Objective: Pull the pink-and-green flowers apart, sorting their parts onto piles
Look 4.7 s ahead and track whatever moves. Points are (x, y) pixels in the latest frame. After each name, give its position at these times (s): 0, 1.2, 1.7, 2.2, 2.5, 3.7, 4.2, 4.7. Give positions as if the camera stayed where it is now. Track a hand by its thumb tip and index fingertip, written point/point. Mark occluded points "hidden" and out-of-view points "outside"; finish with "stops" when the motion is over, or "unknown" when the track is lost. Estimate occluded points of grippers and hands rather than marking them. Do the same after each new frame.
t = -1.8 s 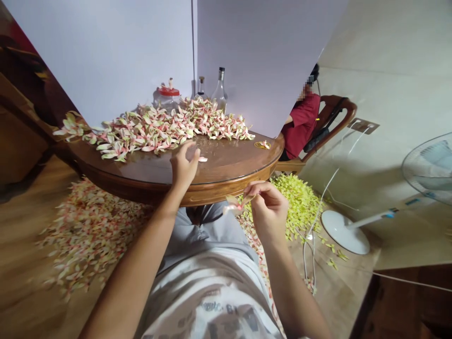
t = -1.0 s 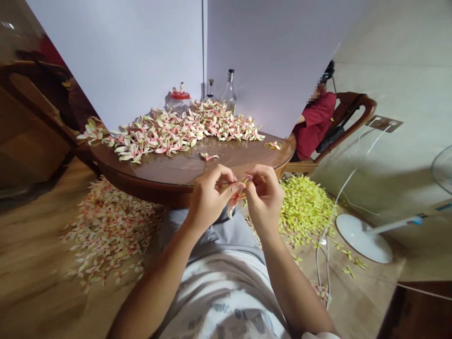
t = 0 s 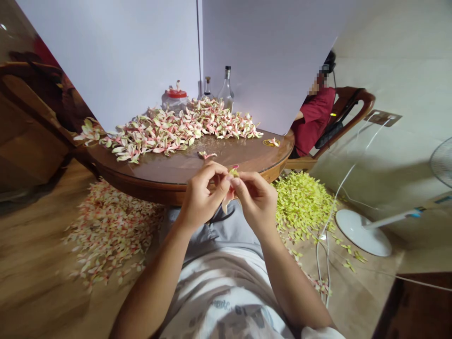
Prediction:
pink-and-green flower: (231, 184) (221, 175) (215, 149) (210, 145) stops
left hand: (233, 179)/(229, 182) (209, 164)/(210, 170) (203, 139)/(205, 146) (214, 145)/(211, 149) (213, 145)/(210, 149) (204, 145)/(204, 149) (206, 153)/(202, 147) (207, 147)/(199, 147)
right hand: (234, 183)/(233, 179) (234, 182)/(231, 187) (229, 150)/(226, 152) (219, 143)/(217, 146) (219, 145)/(218, 147) (211, 152)/(216, 147) (211, 151)/(214, 147) (211, 150)/(212, 149)

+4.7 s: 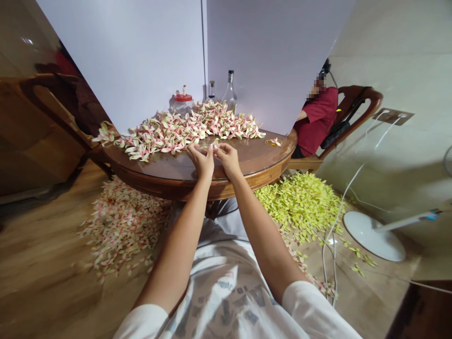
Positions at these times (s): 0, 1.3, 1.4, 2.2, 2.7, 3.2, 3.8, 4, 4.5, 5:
pink-and-green flower: (214, 147) (235, 148) (229, 147) hidden hidden hidden hidden hidden hidden hidden
pink-and-green flower: (212, 152) (212, 152) (212, 152) (212, 151) (211, 155) (218, 157) (216, 160) (216, 159) (211, 159) (227, 149)
left hand: (210, 147)/(203, 146) (201, 143)/(206, 145) (226, 150)/(224, 152) (215, 153)/(213, 147) (214, 156)/(214, 153) (216, 159)/(219, 156) (216, 158)/(215, 158) (216, 157)/(215, 158) (199, 153)/(199, 156) (187, 163)/(192, 164)
right hand: (214, 149)/(215, 148) (236, 146)/(237, 148) (235, 147)/(231, 151) (286, 232)/(281, 235) (218, 157)/(219, 154) (220, 151)/(221, 155) (218, 156)/(220, 155) (218, 156)/(220, 154) (220, 159)/(223, 154) (233, 145)/(236, 147)

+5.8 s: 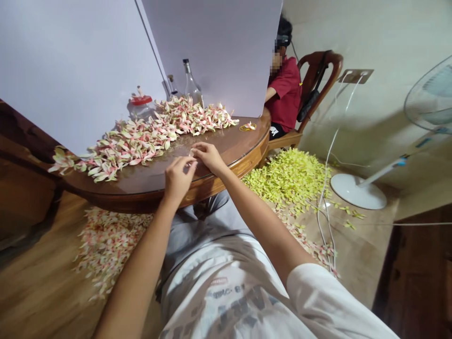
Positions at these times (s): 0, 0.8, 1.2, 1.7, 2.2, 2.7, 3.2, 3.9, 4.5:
left hand: (196, 166)/(198, 163) (189, 161)/(185, 163) (186, 162)/(184, 166) (166, 185)/(176, 181) (246, 211)/(243, 209) (192, 161)/(191, 160) (189, 161)/(189, 163) (141, 165)/(145, 167) (237, 212)/(236, 210)
right hand: (191, 150)/(192, 149) (187, 159)/(188, 156) (191, 161)/(188, 153) (197, 148)/(199, 145) (193, 150)/(198, 148) (187, 157)/(189, 156) (187, 158)/(190, 157) (199, 147)/(202, 144) (193, 151)/(196, 150)

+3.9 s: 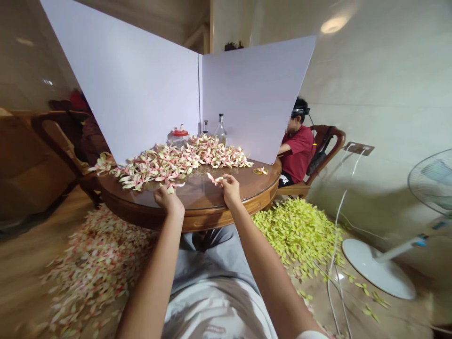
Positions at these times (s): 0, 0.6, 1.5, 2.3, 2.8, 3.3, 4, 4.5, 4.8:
pink-and-green flower: (215, 180) (206, 186) (205, 191) (203, 192) (207, 185) stops
left hand: (169, 182)/(171, 184) (241, 249)/(241, 247) (207, 190)/(205, 191) (205, 189)/(205, 190) (168, 185)/(171, 183) (254, 271)/(254, 259) (208, 187)/(207, 186) stops
right hand: (218, 179)/(221, 176) (213, 181)/(214, 180) (205, 188)/(207, 187) (204, 188)/(205, 190) (213, 184)/(211, 184) (211, 182)/(211, 185) (209, 183)/(209, 188) stops

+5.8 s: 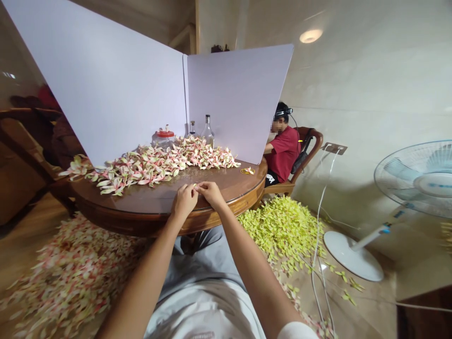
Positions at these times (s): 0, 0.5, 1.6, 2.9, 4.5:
pink-and-green flower: (196, 189) (204, 181) (195, 187) (193, 190) (194, 185)
right hand: (194, 187)/(196, 189) (206, 176)/(204, 179) (195, 184)/(198, 187) (194, 186)/(195, 188) (191, 185)/(192, 188)

